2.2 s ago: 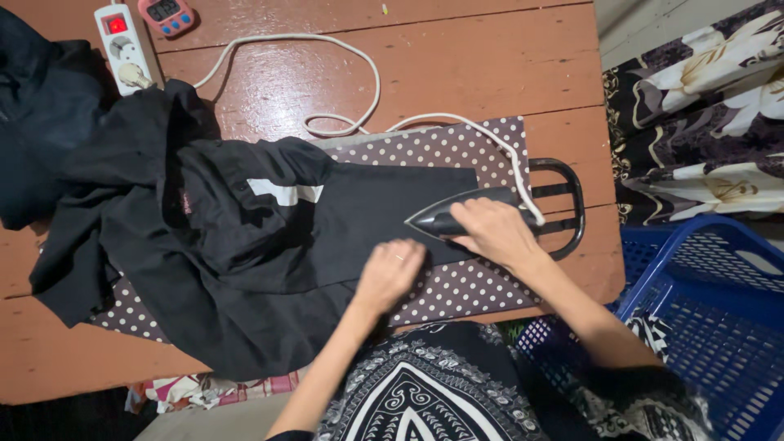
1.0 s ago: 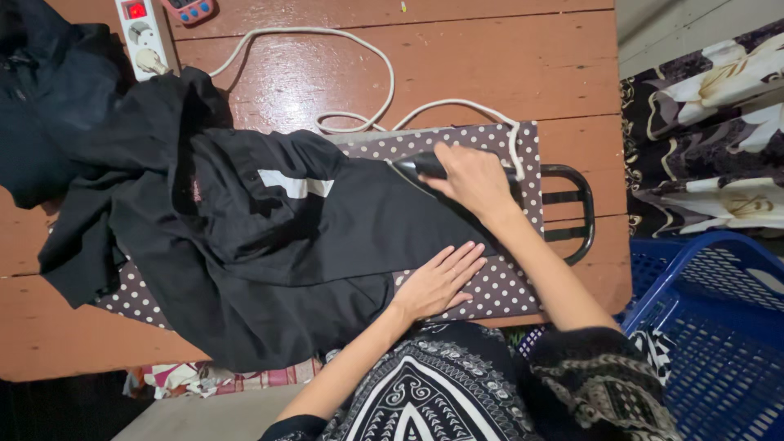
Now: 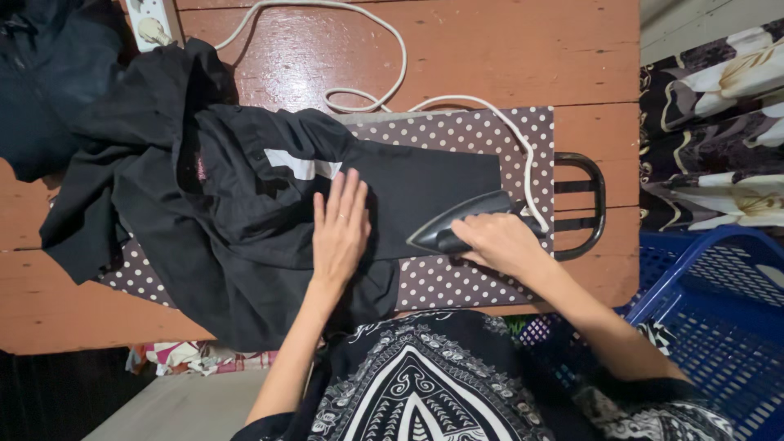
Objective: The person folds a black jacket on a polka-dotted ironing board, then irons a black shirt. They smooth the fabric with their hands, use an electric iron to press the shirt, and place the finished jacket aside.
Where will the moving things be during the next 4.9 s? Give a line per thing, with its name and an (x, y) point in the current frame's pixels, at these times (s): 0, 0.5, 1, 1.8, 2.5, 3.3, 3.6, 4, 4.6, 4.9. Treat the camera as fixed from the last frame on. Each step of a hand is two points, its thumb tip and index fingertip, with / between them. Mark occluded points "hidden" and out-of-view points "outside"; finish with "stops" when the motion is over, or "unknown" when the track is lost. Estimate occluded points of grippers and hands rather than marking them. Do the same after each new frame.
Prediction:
black electric iron: (468, 227) (457, 230) (458, 206) (420, 177) (427, 184) (407, 164) (379, 190) (380, 183) (365, 210) (347, 243)
black shirt with white stripes: (243, 202) (243, 202) (243, 202) (243, 202) (243, 202) (208, 209) (167, 220) (142, 223) (128, 226) (128, 226)
left hand: (363, 217)/(362, 185) (340, 211)/(329, 179) (400, 262)/(405, 236) (439, 275)/(442, 236) (434, 279)/(439, 240) (270, 300)/(275, 286) (233, 287)/(224, 270) (293, 222)/(297, 202) (271, 227)/(267, 180) (258, 221)/(267, 178)
right hand: (454, 254)/(468, 235) (445, 257)/(460, 239) (434, 220)/(459, 207) (401, 192)/(417, 168) (408, 208)/(425, 184) (381, 175)/(410, 154) (365, 215)/(381, 190) (350, 188)/(373, 171) (340, 215)/(366, 203) (340, 269)/(337, 250)

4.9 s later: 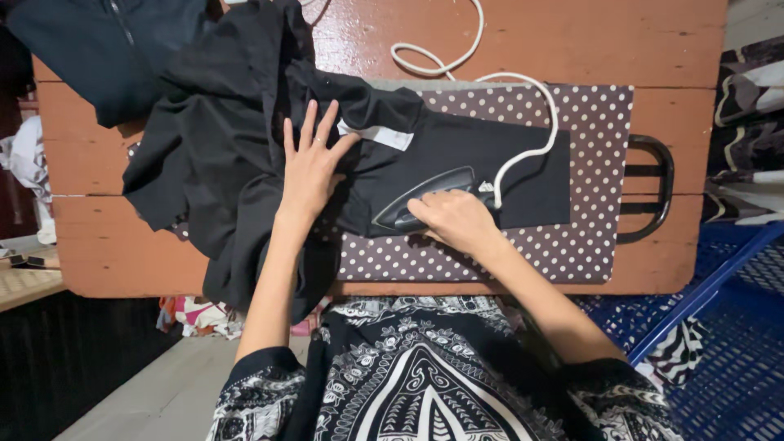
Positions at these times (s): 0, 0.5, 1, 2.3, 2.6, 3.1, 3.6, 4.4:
black electric iron: (431, 205) (429, 208) (421, 217) (488, 174) (531, 163) (535, 198) (570, 178) (638, 13)
black shirt with white stripes: (279, 162) (279, 162) (279, 162) (279, 162) (279, 162) (279, 162) (279, 162) (339, 155)
left hand: (337, 179)/(355, 135) (337, 180)/(354, 135) (336, 182)/(352, 135) (415, 215)/(416, 177) (416, 216)/(414, 175) (413, 211)/(410, 174) (463, 224)/(464, 180) (370, 238)/(344, 233)
right hand: (420, 231)/(423, 210) (411, 230)/(421, 211) (410, 244)/(413, 223) (456, 181)/(487, 172) (501, 152)/(537, 153) (500, 197)/(536, 199) (532, 178)/(566, 175) (656, 5)/(660, 16)

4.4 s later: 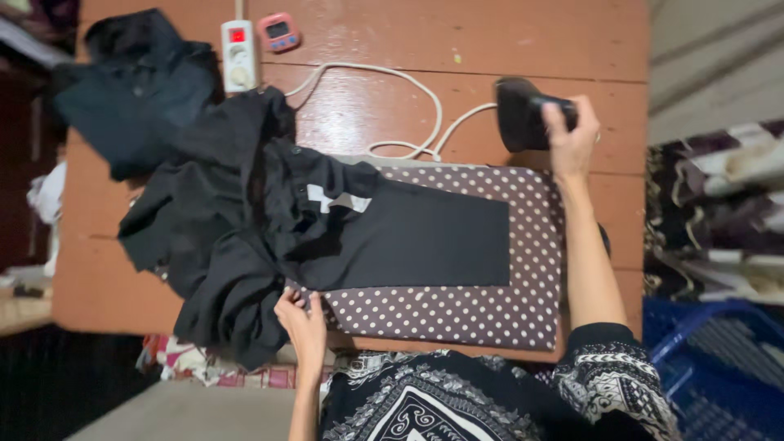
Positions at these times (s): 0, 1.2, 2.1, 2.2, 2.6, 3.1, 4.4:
black electric iron: (532, 115) (499, 109) stops
black shirt with white stripes: (276, 220) (191, 277) (226, 338) (224, 307) (261, 239) (281, 239) (289, 243)
left hand: (315, 294)/(291, 288) (222, 339)/(246, 330) outside outside (178, 221)/(119, 225) (240, 244)/(233, 246) (373, 265)/(370, 249)
right hand: (548, 109)/(558, 116) (300, 179)/(252, 159) (410, 290)/(427, 274) (406, 250)/(398, 251) (382, 248)/(407, 223) (440, 233)/(443, 234) (495, 234)/(506, 244)

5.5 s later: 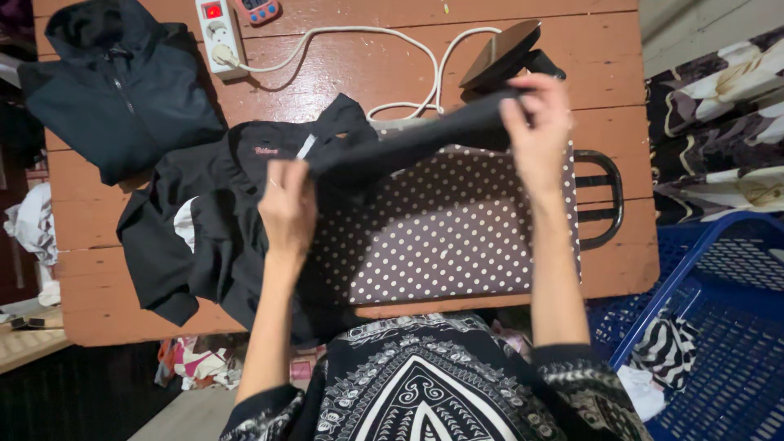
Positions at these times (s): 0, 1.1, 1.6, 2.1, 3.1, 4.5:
black shirt with white stripes: (288, 214) (322, 232) (315, 235) (317, 235) (306, 212) (306, 223)
left hand: (306, 175)/(308, 169) (403, 171)/(375, 162) (297, 159)/(292, 169) (313, 152)/(301, 131) (411, 230)/(395, 206) (390, 179)/(360, 143)
right hand: (507, 108)/(517, 90) (546, 228)/(565, 211) (520, 208)/(531, 183) (550, 182)/(554, 182) (507, 202)/(520, 213) (477, 196)/(497, 165)

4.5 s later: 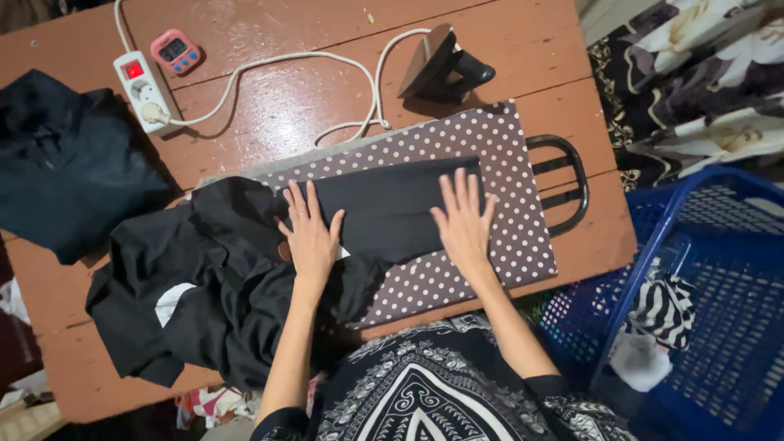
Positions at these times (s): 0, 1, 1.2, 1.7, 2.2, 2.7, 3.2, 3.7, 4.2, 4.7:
black electric iron: (442, 69) (431, 60) (452, 131) (474, 152) (466, 165) (502, 160) (457, 184) (483, 214) (490, 233) (489, 226)
left hand: (343, 210)/(305, 181) (467, 255)/(467, 222) (447, 251)/(449, 228) (446, 251)/(450, 228) (458, 245)/(462, 222) (479, 237)/(484, 217) (399, 270)/(406, 244) (388, 278)/(393, 255) (388, 281)/(390, 255) (399, 209)/(385, 176)
right hand: (435, 209)/(448, 174) (431, 88)/(440, 65) (459, 161)/(447, 141) (451, 157)/(470, 140) (440, 171)/(458, 148) (476, 177)/(502, 156) (429, 195)/(449, 175) (463, 246)/(479, 222) (478, 265)/(481, 240) (464, 232)/(489, 218)

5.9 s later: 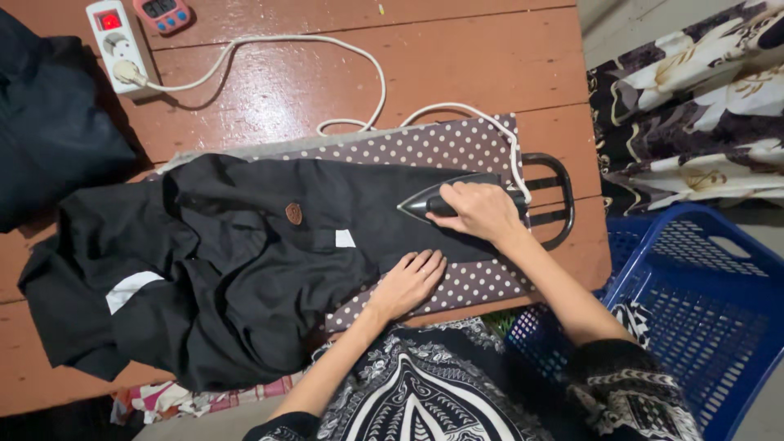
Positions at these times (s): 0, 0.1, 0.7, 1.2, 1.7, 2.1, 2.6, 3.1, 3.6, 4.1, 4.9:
black electric iron: (456, 202) (450, 187) (465, 171) (464, 115) (522, 135) (520, 129) (520, 129) (405, 224) (418, 227) (445, 247) (421, 258)
left hand: (431, 283)/(442, 259) (434, 288)/(442, 261) (438, 284)/(447, 252) (441, 286)/(449, 248) (441, 289)/(447, 249) (382, 224)/(368, 191) (366, 219)/(349, 184) (321, 204)/(318, 177) (321, 201)/(316, 172) (373, 298)/(371, 273) (333, 289)/(327, 282)
right hand: (429, 216)/(455, 200) (422, 197)/(447, 179) (437, 178)/(466, 164) (466, 98)/(487, 96) (563, 154)/(558, 141) (460, 214)/(490, 186) (518, 169)/(560, 156) (390, 252)/(405, 227) (396, 239)/(423, 223) (433, 273)/(449, 249) (412, 294)/(423, 266)

